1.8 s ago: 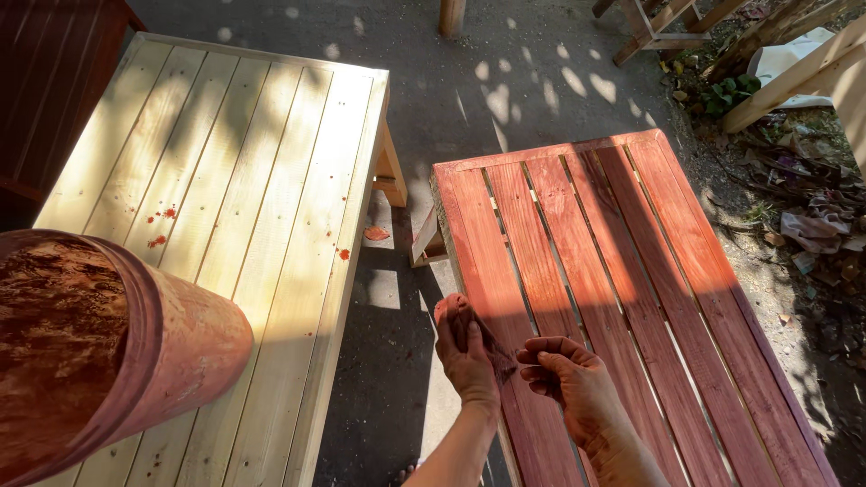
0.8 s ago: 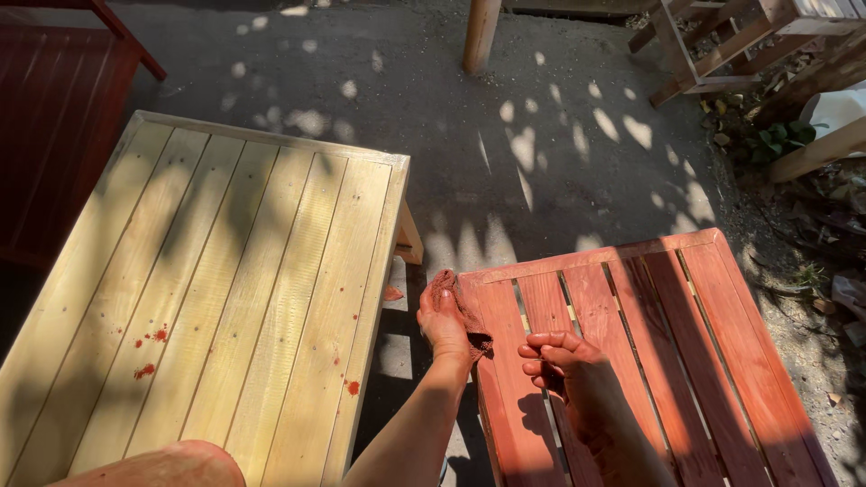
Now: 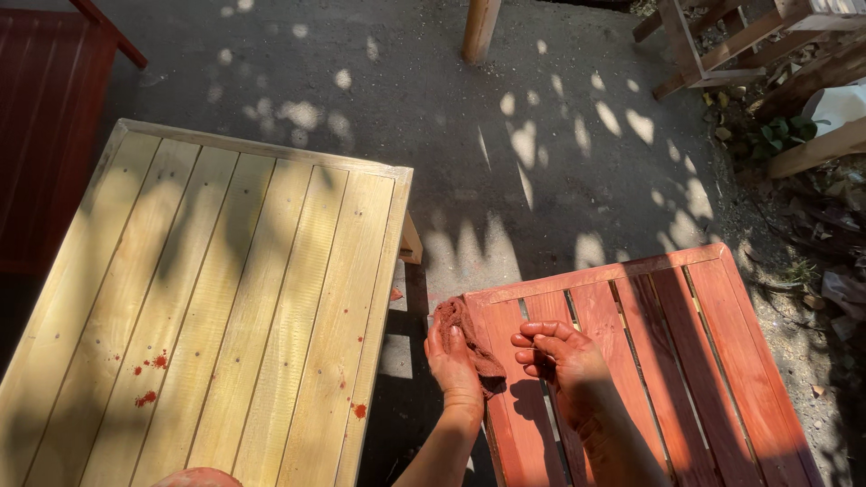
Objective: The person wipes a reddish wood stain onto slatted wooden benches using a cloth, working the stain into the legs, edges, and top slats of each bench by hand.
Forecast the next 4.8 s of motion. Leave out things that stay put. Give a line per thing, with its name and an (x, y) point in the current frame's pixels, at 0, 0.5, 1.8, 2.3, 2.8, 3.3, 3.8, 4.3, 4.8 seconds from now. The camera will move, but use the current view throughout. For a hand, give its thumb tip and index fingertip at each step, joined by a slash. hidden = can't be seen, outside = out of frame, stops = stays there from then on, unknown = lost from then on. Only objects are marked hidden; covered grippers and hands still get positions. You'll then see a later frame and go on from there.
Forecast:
reddish-brown staining cloth: (464, 337) (454, 292) (472, 300) (487, 363) outside (495, 401) (465, 270) (473, 343) outside
left hand: (455, 330)/(446, 316) (445, 277)/(440, 269) (459, 287)/(450, 280) (498, 370)/(471, 344) outside (515, 416)/(499, 389) (454, 256)/(438, 250) (459, 337)/(441, 328) outside
right hand: (539, 337)/(526, 331) (553, 340)/(538, 333) (561, 361)/(542, 354) (586, 397)/(565, 385) outside/(590, 485) (607, 452)/(586, 443) (592, 370)/(577, 365) (618, 424)/(598, 413) outside

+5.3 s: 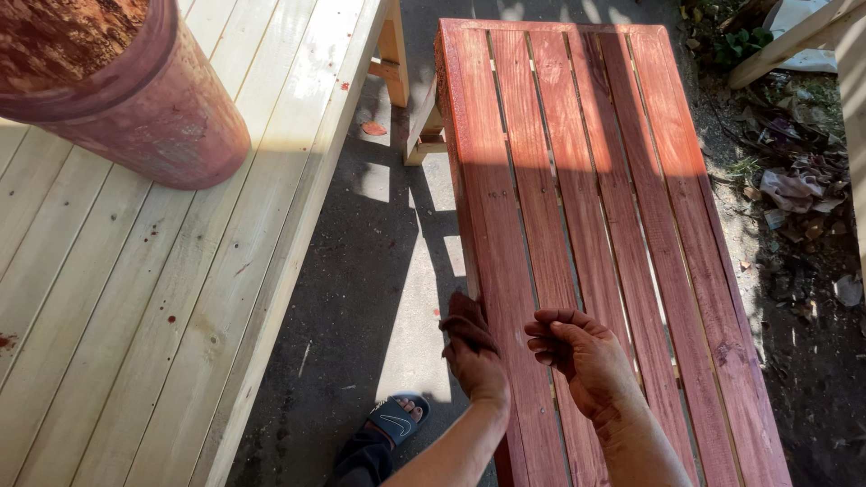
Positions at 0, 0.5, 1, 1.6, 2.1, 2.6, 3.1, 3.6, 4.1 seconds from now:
reddish-brown staining cloth: (467, 326) (460, 242) (486, 403) (484, 362) (459, 279) (482, 452) outside (480, 378) (533, 389)
left hand: (481, 348)/(460, 327) (474, 276)/(446, 248) (511, 451)/(477, 418) (498, 398)/(472, 366) (476, 301)/(453, 283) (500, 468)/(479, 448) outside (493, 392)/(479, 364) (528, 448)/(571, 409)
right hand: (560, 322)/(543, 316) (568, 298)/(552, 292) (585, 408)/(567, 399) (569, 371)/(523, 363) (603, 351)/(562, 344) outside outside outside/(565, 485) (635, 449)/(602, 436)

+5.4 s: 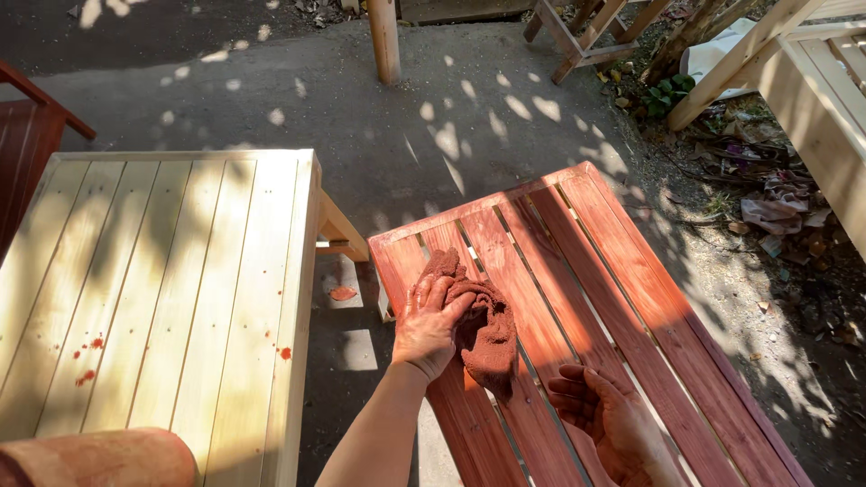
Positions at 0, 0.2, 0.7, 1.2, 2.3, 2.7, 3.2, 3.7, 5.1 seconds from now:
reddish-brown staining cloth: (474, 318) (448, 261) (427, 241) (486, 343) outside outside (457, 234) (465, 311) outside
left hand: (448, 324)/(471, 294) (423, 263)/(441, 236) (459, 270)/(442, 222) (498, 371)/(505, 346) outside outside (451, 262)/(463, 240) (462, 351)/(476, 332) outside
right hand: (592, 370)/(566, 374) (582, 355)/(556, 357) (585, 361)/(556, 363) (626, 453)/(597, 442) outside outside (615, 449)/(590, 437) outside outside

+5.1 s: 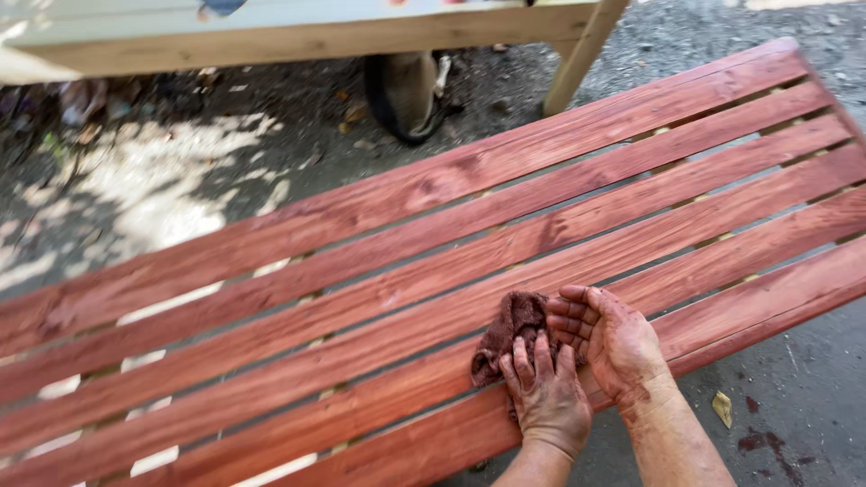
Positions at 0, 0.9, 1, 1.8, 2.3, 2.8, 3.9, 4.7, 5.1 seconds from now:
reddish-brown staining cloth: (517, 335) (726, 254) (759, 241) (826, 214) (711, 243) (454, 333) (312, 353) (738, 182) (790, 164)
left hand: (573, 377)/(565, 349) (802, 302)/(771, 257) (823, 291)/(808, 248) (856, 250)/(855, 215) (747, 281)/(744, 247) (478, 372)/(465, 327) (348, 365)/(320, 340) (782, 220)/(776, 186) (823, 181)/(824, 159)
right hand: (597, 290)/(569, 293) (856, 255)/(813, 253) outside/(860, 252) outside (823, 246)/(783, 248) (550, 242)/(526, 252) (523, 234)/(500, 243) (853, 186)/(824, 185) outside/(857, 184)

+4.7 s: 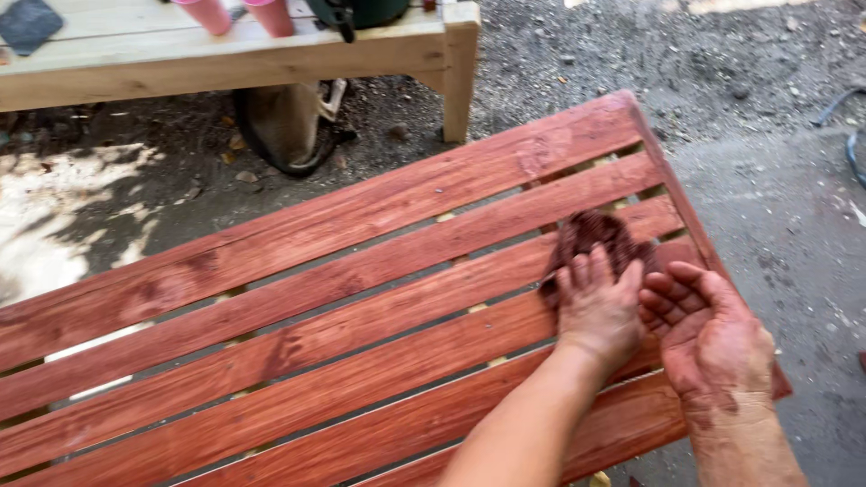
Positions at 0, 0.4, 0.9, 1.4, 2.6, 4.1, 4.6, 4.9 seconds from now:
reddish-brown staining cloth: (595, 253) (661, 232) (431, 273) (127, 370) outside outside outside outside
left hand: (637, 305)/(635, 262) (692, 258)/(698, 228) (472, 321)/(458, 278) (160, 401)/(152, 365) outside outside outside outside
right hand: (709, 276)/(679, 271) (755, 277)/(718, 271) (459, 279)/(435, 284) (110, 361)/(97, 371) outside outside outside outside

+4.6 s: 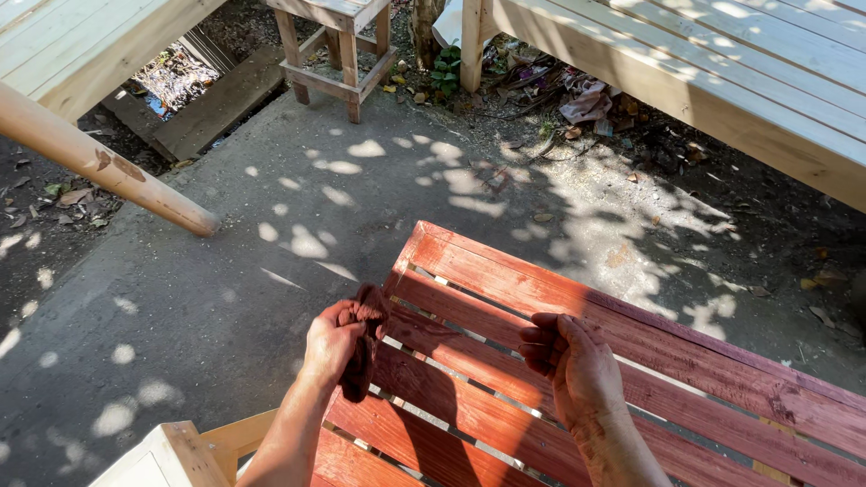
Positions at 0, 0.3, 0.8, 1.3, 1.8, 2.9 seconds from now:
reddish-brown staining cloth: (363, 335) (385, 298) (545, 366) (759, 466) (658, 421) (610, 447)
left hand: (365, 323)/(364, 303) (407, 316)/(384, 281) (576, 403)/(562, 360) outside (668, 471)/(684, 424) outside/(666, 477)
right hand: (568, 318)/(537, 320) (606, 326)/(573, 328) (700, 371)/(664, 371) outside/(853, 446) (792, 412)/(751, 405) (675, 359)/(643, 360)

